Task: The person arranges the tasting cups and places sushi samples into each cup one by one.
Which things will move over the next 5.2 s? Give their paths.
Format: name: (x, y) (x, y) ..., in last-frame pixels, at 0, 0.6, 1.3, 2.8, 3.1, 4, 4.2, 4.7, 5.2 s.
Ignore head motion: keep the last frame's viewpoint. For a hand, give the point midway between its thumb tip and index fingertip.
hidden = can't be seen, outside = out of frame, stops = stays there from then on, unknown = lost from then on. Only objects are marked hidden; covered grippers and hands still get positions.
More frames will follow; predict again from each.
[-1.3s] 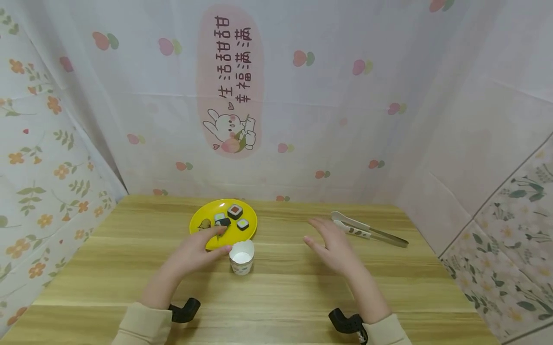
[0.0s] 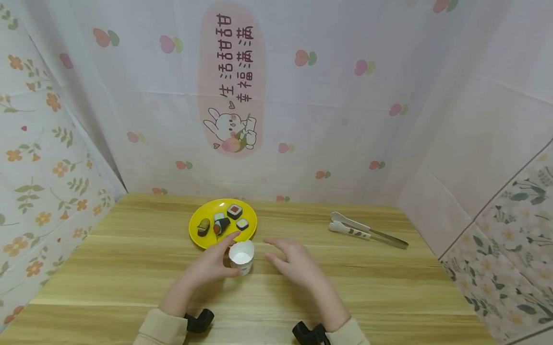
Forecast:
stack of paper tasting cups: (241, 258) (242, 260) (246, 263) (251, 270) (251, 270) (251, 266) stops
brown patterned paper cup: hidden hidden (246, 258) (251, 258) (251, 258) (263, 242) (267, 237) (275, 222) (278, 214)
left hand: (244, 253) (245, 254) (249, 255) (254, 258) (254, 258) (254, 261) stops
right hand: (266, 248) (257, 255) (258, 257) (263, 266) (263, 265) (274, 249) (277, 244) (284, 230) (285, 223)

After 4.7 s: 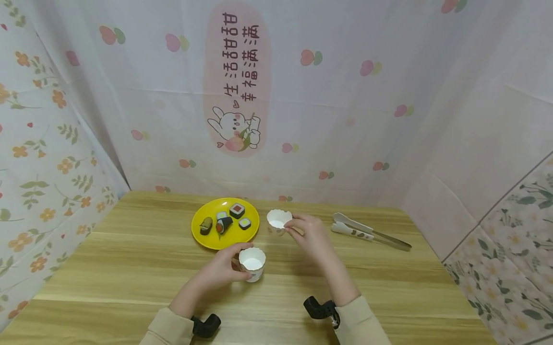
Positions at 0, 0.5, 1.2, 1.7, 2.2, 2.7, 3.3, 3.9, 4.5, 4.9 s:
right hand: (287, 230) (288, 223) (285, 219) (284, 219) (282, 224) (282, 226) (284, 223) (283, 221) (276, 233) (272, 245)

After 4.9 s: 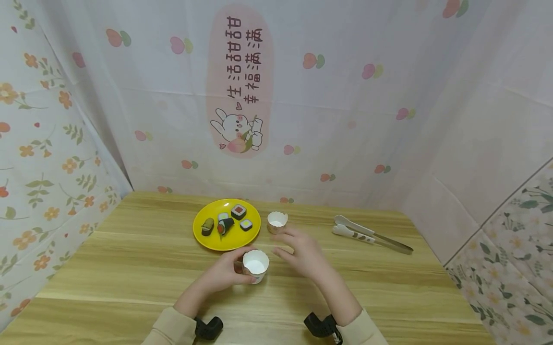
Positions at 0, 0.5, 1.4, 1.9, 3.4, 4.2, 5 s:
green paper cup: hidden hidden (256, 263) (256, 264) (260, 259) (277, 243) (299, 227)
right hand: (273, 247) (269, 261) (269, 273) (269, 274) (273, 266) (289, 250) (307, 237)

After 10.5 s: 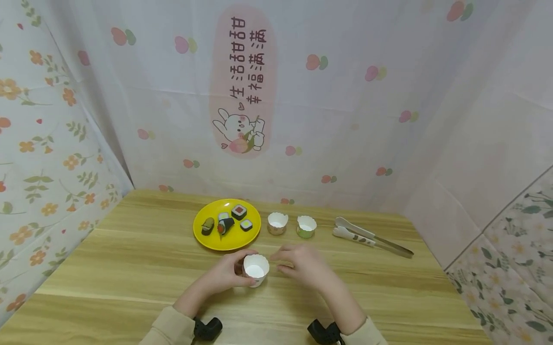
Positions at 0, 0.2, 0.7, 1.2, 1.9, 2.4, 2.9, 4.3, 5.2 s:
orange paper cup: hidden hidden (255, 266) (255, 267) (256, 267) (257, 267) (258, 266) (270, 252) (280, 244)
right hand: (275, 266) (271, 271) (268, 278) (268, 280) (268, 279) (269, 278) (270, 275) (281, 260) (289, 253)

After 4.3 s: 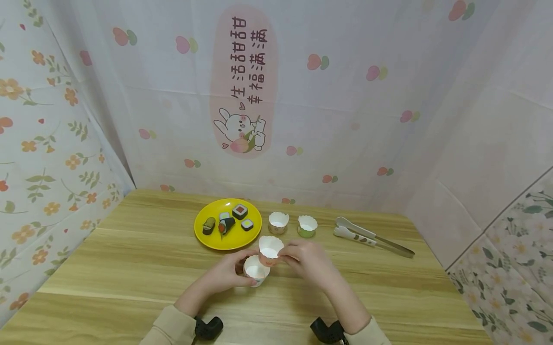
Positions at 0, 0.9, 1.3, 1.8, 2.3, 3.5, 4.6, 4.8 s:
orange paper cup: (270, 251) (280, 243) (280, 246) (279, 247) stops
right hand: (282, 259) (290, 252) (289, 254) (288, 255) (285, 255) (287, 252) (276, 267) (274, 271)

